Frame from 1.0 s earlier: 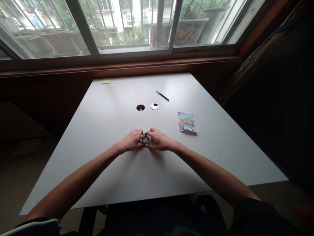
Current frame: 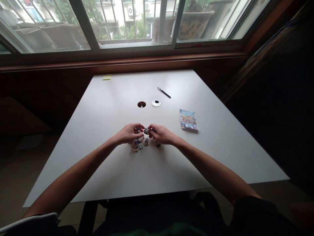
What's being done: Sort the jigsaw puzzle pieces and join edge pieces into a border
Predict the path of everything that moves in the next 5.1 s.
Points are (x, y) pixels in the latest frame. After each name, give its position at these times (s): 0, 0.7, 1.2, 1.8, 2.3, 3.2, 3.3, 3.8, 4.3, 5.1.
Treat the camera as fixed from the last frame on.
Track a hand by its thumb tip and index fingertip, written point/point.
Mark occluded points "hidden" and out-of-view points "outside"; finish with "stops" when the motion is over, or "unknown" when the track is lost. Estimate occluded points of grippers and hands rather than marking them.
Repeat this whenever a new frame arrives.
bunch of jigsaw puzzle pieces: (143, 138) (142, 140) (142, 140) (143, 138) (139, 138) (135, 138) (135, 138) (138, 138) (138, 137) (135, 137)
left hand: (144, 134)/(145, 131) (140, 132)/(143, 130) (133, 157)/(135, 129) (138, 132)/(141, 129) (127, 134)/(132, 127) (130, 134)/(129, 132) (131, 133)/(130, 132) (130, 145)/(130, 128) (134, 136)/(134, 132) (124, 144)/(127, 136)
right hand: (150, 132)/(147, 133) (151, 132)/(147, 132) (158, 147)/(148, 132) (150, 135)/(146, 132) (156, 139)/(152, 130) (145, 134)/(144, 133) (140, 136)/(140, 133) (154, 143)/(150, 131) (146, 134)/(144, 131) (149, 135)/(146, 134)

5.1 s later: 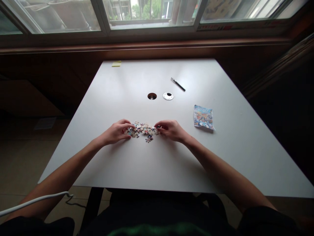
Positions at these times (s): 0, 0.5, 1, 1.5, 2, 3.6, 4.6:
bunch of jigsaw puzzle pieces: (143, 130) (144, 130) (147, 130) (145, 131) (147, 133) (112, 130) (112, 130)
colorful puzzle picture sheet: (203, 117) (203, 117) (203, 117) (203, 117) (203, 117) (158, 117) (122, 115)
left hand: (132, 136)/(135, 129) (133, 134)/(138, 127) (136, 126)/(138, 119) (139, 143)/(141, 119) (147, 150)/(147, 121) unknown
right hand: (159, 130)/(155, 128) (162, 131)/(156, 129) (156, 137)/(151, 127) (154, 132)/(150, 129) (162, 140)/(156, 136) (159, 125)/(156, 122) (136, 134)/(134, 125)

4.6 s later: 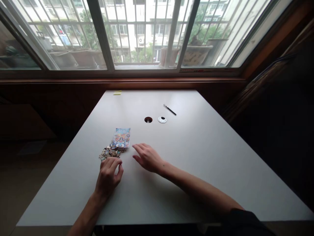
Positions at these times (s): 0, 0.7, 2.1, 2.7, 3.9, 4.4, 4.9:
bunch of jigsaw puzzle pieces: (110, 153) (110, 153) (110, 153) (114, 148) (112, 147) (130, 147) (154, 153)
colorful puzzle picture sheet: (121, 138) (121, 138) (166, 137) (173, 134) stops
left hand: (120, 165)/(122, 165) (149, 176)/(148, 156) (152, 155)/(153, 139) (121, 149)/(120, 145) (115, 142)/(114, 140) (137, 148)/(137, 146) (153, 160)/(156, 145)
right hand: (135, 156)/(132, 148) (164, 178)/(166, 157) (172, 140)/(168, 138) (178, 139)/(176, 135) (174, 142)/(172, 140) (174, 142)/(173, 139) (159, 159)/(154, 150)

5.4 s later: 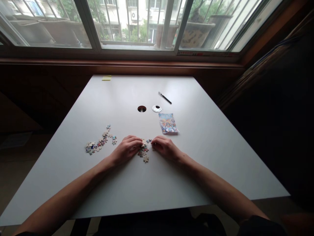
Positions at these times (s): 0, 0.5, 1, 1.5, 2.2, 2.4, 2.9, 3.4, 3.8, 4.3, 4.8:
bunch of jigsaw puzzle pieces: (144, 149) (138, 147) stops
left hand: (139, 147)/(144, 145) (132, 139)/(133, 139) (126, 136)/(128, 135) (131, 145)/(134, 144) (127, 147)/(128, 146) (126, 148)/(127, 146) (123, 147)/(126, 148) (121, 139)/(124, 137) (121, 135)/(123, 131) (119, 135)/(121, 135) (128, 151)/(128, 149)
right hand: (154, 145)/(151, 145) (157, 142)/(154, 143) (158, 140)/(155, 140) stops

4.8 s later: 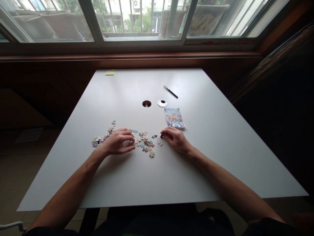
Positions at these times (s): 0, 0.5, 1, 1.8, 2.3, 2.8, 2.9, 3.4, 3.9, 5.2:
multicolored jigsaw piece: hidden hidden hidden hidden hidden (138, 146) (140, 151) (140, 150) (138, 154) (138, 154)
left hand: (134, 146)/(133, 145) (131, 145)/(131, 142) (130, 142)/(130, 142) (137, 144)/(139, 141) (136, 141)/(140, 140) (137, 146)/(141, 146) (139, 150)/(143, 151) (138, 152)/(140, 149) (135, 145)/(139, 145) (146, 151)/(147, 152)
right hand: (165, 135)/(161, 135) (165, 135)/(161, 135) (165, 135)/(161, 135) (165, 135)/(161, 135) (165, 135)/(161, 135) (165, 135)/(161, 135) (165, 135)/(161, 135) (165, 135)/(161, 135) (164, 135)/(161, 135) (157, 155)/(153, 151)

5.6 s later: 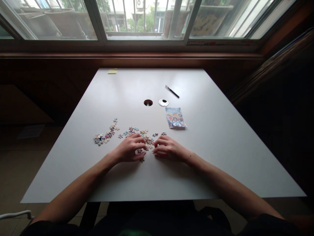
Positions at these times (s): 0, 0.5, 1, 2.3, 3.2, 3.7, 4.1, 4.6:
left hand: (145, 152)/(146, 151) (145, 151)/(145, 150) (147, 148)/(147, 149) (140, 130)/(139, 131) (145, 126)/(143, 128) (146, 137)/(144, 138) (148, 131)/(145, 134) (148, 145)/(145, 143)
right hand: (156, 154)/(155, 154) (159, 150)/(159, 152) (158, 147)/(157, 148) (152, 132)/(150, 134) (150, 140)/(149, 140) (152, 144)/(153, 143) (157, 139)/(158, 140) (155, 141)/(155, 142)

